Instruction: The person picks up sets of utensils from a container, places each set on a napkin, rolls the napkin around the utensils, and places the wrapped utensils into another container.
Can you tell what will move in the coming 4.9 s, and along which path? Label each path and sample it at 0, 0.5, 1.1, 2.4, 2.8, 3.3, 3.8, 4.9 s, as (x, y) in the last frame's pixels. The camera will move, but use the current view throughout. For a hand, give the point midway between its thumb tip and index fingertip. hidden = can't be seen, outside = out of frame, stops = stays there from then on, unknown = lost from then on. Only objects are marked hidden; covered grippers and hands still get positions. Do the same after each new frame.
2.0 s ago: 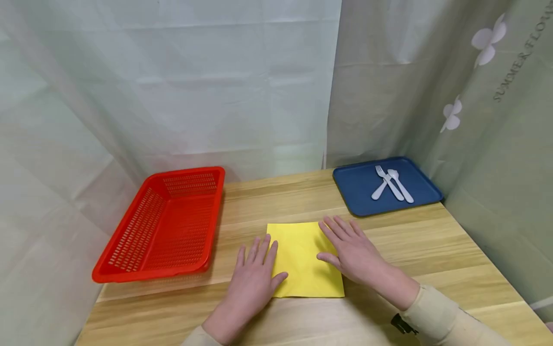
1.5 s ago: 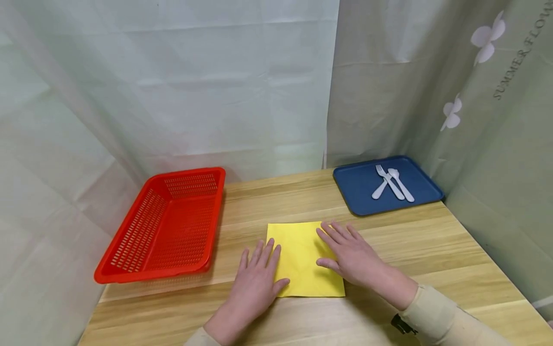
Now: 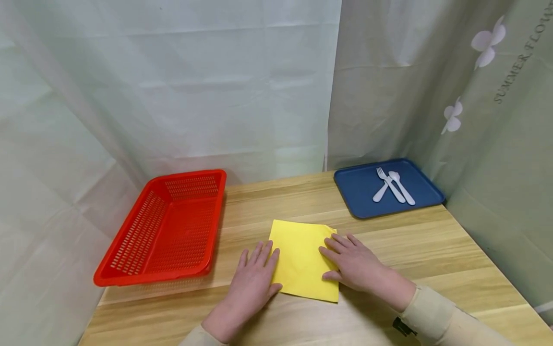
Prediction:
yellow napkin: (302, 259) (302, 258) (302, 257) (302, 244) (302, 240) stops
left hand: (270, 270) (274, 270) (278, 282) (277, 263) (277, 257) stops
right hand: (312, 264) (308, 258) (309, 262) (309, 252) (308, 249) (307, 246) unknown

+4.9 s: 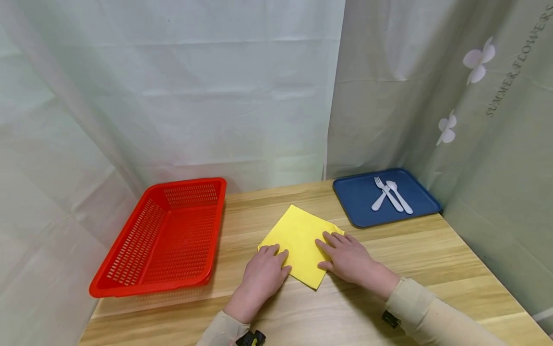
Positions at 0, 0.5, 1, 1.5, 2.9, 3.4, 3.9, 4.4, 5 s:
right hand: (310, 254) (311, 255) (311, 255) (312, 255) (317, 244) (323, 234) (335, 224) (345, 213) (358, 206)

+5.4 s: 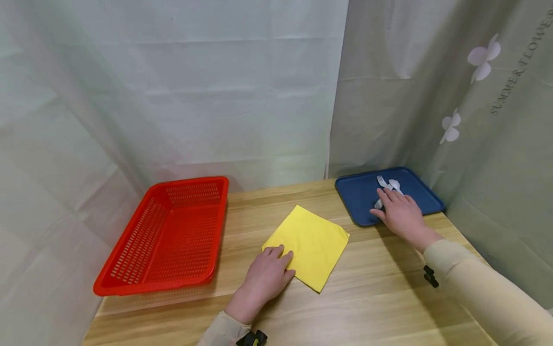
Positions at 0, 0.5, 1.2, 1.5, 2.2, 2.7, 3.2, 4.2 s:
right hand: (367, 201) (371, 198) (383, 199) (386, 199) (387, 199) (387, 198) (388, 197) (383, 199)

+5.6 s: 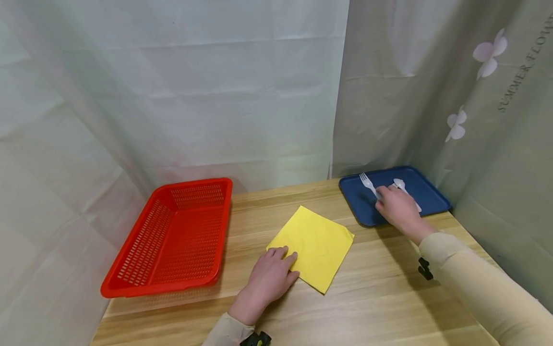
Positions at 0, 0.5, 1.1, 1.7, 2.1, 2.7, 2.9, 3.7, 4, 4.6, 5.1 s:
white plastic fork: (373, 189) (369, 192) (361, 197) (357, 201) (352, 203) (342, 207) (338, 209) (321, 215) (318, 218) (311, 226) (310, 227)
right hand: (371, 198) (366, 200) (360, 204) (354, 208) (349, 209) (338, 214) (334, 216) (317, 220) (313, 224) (304, 229) (300, 231)

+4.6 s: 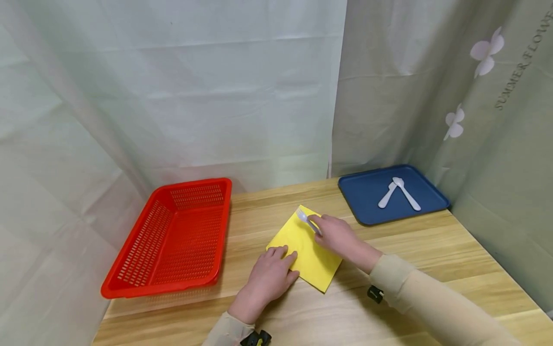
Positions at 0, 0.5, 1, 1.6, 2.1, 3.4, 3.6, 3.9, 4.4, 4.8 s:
right hand: (304, 229) (300, 231) (299, 230) (298, 229) (304, 235) (301, 248) stops

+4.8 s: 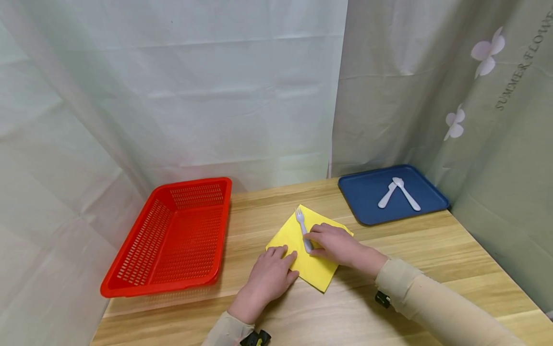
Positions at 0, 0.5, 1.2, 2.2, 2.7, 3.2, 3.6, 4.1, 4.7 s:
right hand: (299, 248) (298, 250) (297, 251) (304, 237) (308, 232) (311, 229) (314, 227) (316, 223) (320, 219)

